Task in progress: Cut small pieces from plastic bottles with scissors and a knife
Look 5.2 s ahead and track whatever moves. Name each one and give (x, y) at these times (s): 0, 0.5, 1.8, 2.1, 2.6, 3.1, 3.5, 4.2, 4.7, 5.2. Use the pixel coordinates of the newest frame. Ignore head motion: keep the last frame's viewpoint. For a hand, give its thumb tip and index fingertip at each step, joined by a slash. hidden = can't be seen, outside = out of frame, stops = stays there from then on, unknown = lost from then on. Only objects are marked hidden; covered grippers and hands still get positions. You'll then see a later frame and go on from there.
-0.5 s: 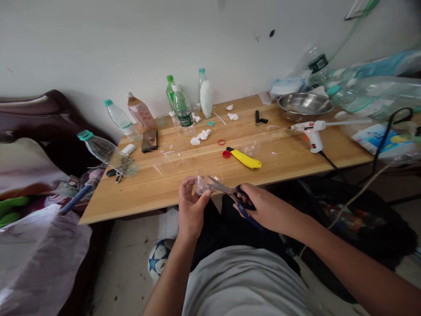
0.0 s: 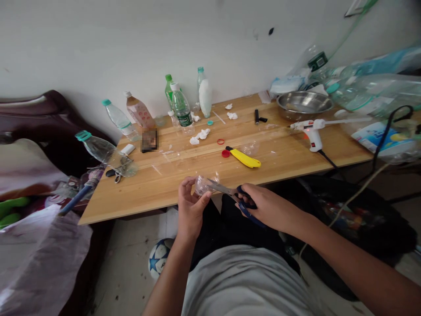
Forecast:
blue-handled scissors: (235, 196) (237, 197) (233, 205) (234, 203) (233, 206) (236, 205) (236, 207) (237, 209) (246, 189) (247, 203)
clear cut-off plastic bottle top: (204, 185) (207, 188) (203, 191) (203, 191) (203, 190) (202, 188) (203, 191) (206, 193) (200, 191) (204, 198)
left hand: (212, 192)/(196, 181) (213, 195)/(197, 183) (203, 194)/(193, 185) (204, 191)/(198, 184) (207, 193)/(195, 185) (203, 192)/(195, 181) (207, 192)/(195, 184) (213, 195)/(199, 181) (191, 191)/(192, 182) (210, 212)/(191, 190)
right hand: (241, 207)/(240, 201) (245, 205)/(248, 204) (240, 214)/(247, 215) (240, 216)/(243, 213) (239, 219)/(243, 216) (237, 215)/(247, 216) (236, 219)/(244, 218) (235, 214)/(246, 218) (242, 199)/(243, 195) (246, 218)/(246, 214)

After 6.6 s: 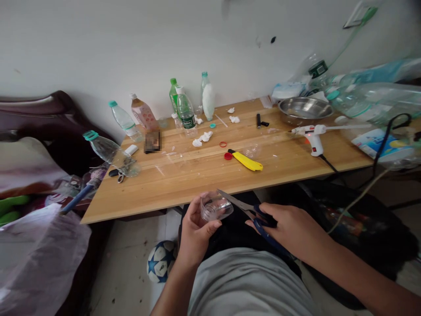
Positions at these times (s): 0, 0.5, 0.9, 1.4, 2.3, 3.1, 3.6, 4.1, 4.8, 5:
clear cut-off plastic bottle top: (216, 206) (221, 210) (221, 211) (220, 210) (217, 210) (223, 211) stops
left hand: (220, 224)/(206, 195) (230, 231)/(210, 198) (230, 230)/(211, 198) (227, 228)/(209, 197) (219, 224)/(209, 196) (225, 230)/(217, 196) (222, 223)/(217, 194) (221, 225)/(219, 196) (232, 233)/(217, 200) (233, 233)/(215, 202)
right hand: (249, 222)/(263, 226) (256, 232)/(259, 219) (249, 231)/(257, 221) (251, 227)/(261, 224) (253, 223)/(264, 225) (253, 232)/(263, 223) (251, 227)/(262, 227) (251, 227)/(269, 228) (259, 238)/(264, 225) (252, 236)/(263, 229)

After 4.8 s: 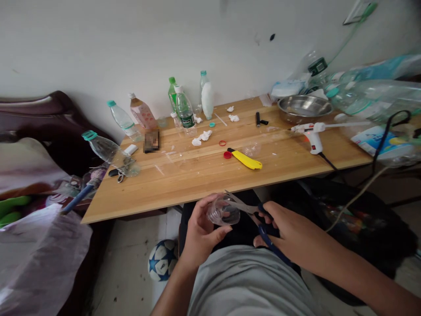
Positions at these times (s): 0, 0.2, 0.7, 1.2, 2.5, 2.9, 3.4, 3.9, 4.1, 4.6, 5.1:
blue-handled scissors: (258, 217) (257, 218) (256, 217) (266, 213) (261, 226) (265, 221) (264, 224) (262, 225) (262, 225) (271, 216) (264, 223)
left hand: (231, 231)/(216, 199) (232, 231)/(214, 201) (232, 228)/(211, 200) (227, 225)/(206, 199) (234, 233)/(211, 204) (231, 231)/(207, 202) (239, 238)/(214, 209) (237, 236)/(213, 206) (236, 236)/(211, 205) (234, 236)/(209, 204) (235, 233)/(213, 207)
right hand: (258, 236)/(263, 223) (251, 234)/(262, 227) (250, 230)/(265, 230) (259, 219)/(272, 227) (255, 236)/(268, 237) (259, 229)/(273, 235) (267, 246)/(274, 236) (261, 239)/(272, 239) (261, 239)/(273, 239) (267, 225)/(276, 231) (265, 240)/(272, 233)

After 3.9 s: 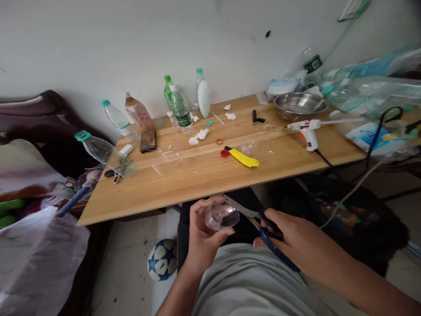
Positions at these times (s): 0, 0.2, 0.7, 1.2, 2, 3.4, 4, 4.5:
blue-handled scissors: (259, 223) (259, 222) (268, 214) (261, 221) (261, 224) (258, 219) (266, 215) (257, 220)
left hand: (234, 234)/(210, 205) (233, 235)/(209, 204) (232, 235)/(206, 204) (232, 231)/(210, 206) (230, 228)/(208, 205) (225, 230)/(214, 199) (216, 230)/(214, 200) (226, 238)/(216, 200)
right hand: (259, 237)/(269, 237) (258, 237)/(270, 237) (265, 223)/(273, 228) (263, 238)/(269, 231) (256, 234)/(272, 236) (255, 232)/(268, 230) (261, 222)/(273, 228) (261, 241)/(264, 228)

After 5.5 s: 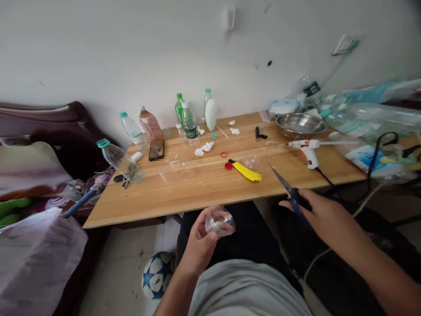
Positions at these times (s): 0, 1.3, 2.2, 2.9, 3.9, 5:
blue-handled scissors: (291, 192) (287, 169) (293, 173) stops
clear cut-off plastic bottle top: (220, 223) (204, 213) (141, 225) (160, 231) (168, 226) (172, 227)
left hand: (216, 235)/(217, 208) (198, 214)/(207, 204) (125, 229)/(147, 214) (142, 237)/(164, 216) (154, 231)/(174, 215) (158, 230)/(179, 213)
right hand: (286, 203)/(291, 205) (293, 168)/(298, 177) (301, 220)/(289, 215) (245, 247)/(233, 235) (266, 226)/(257, 223) (249, 225)/(246, 233)

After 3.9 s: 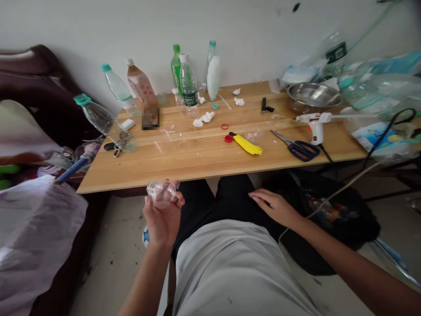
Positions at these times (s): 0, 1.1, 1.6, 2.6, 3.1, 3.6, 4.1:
clear cut-off plastic bottle top: (161, 193) (166, 194) (194, 197) (223, 206) (225, 205) (226, 204) (228, 202)
left hand: (145, 196)/(167, 183) (150, 195)/(173, 181) (180, 197)/(203, 186) (220, 214)/(231, 197) (221, 213)/(232, 198) (224, 211)/(235, 196) (226, 210)/(237, 195)
right hand: (257, 196)/(249, 194) (241, 195)/(237, 202) (220, 220)/(205, 210) (226, 217)/(227, 223) (225, 214)/(227, 221) (229, 210)/(230, 219) (226, 209)/(228, 213)

